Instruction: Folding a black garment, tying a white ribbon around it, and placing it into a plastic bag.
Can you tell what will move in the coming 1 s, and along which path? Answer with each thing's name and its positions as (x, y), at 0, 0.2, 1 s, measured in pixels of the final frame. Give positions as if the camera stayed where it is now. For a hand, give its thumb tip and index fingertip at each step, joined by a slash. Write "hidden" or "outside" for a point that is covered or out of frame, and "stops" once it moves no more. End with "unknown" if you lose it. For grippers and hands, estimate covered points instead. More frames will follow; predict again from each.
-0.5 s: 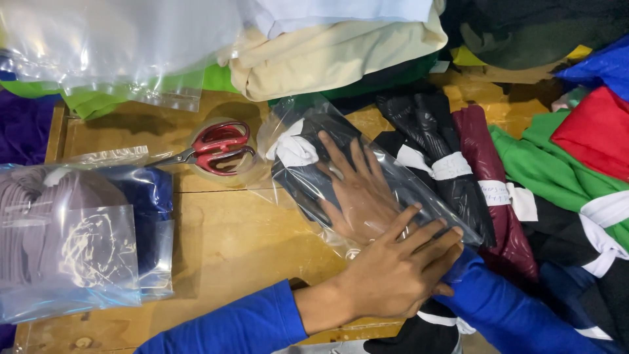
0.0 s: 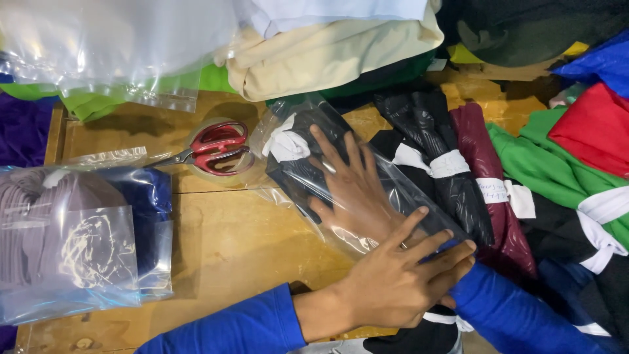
folded black garment with white ribbon: (313, 159) (311, 157) (323, 168)
clear plastic bag: (356, 192) (355, 191) (372, 212)
left hand: (450, 297)/(471, 261) (449, 298)/(474, 265) (330, 148)/(327, 106)
right hand: (311, 203)/(312, 162) (307, 199)/(307, 159) (366, 239)/(344, 188)

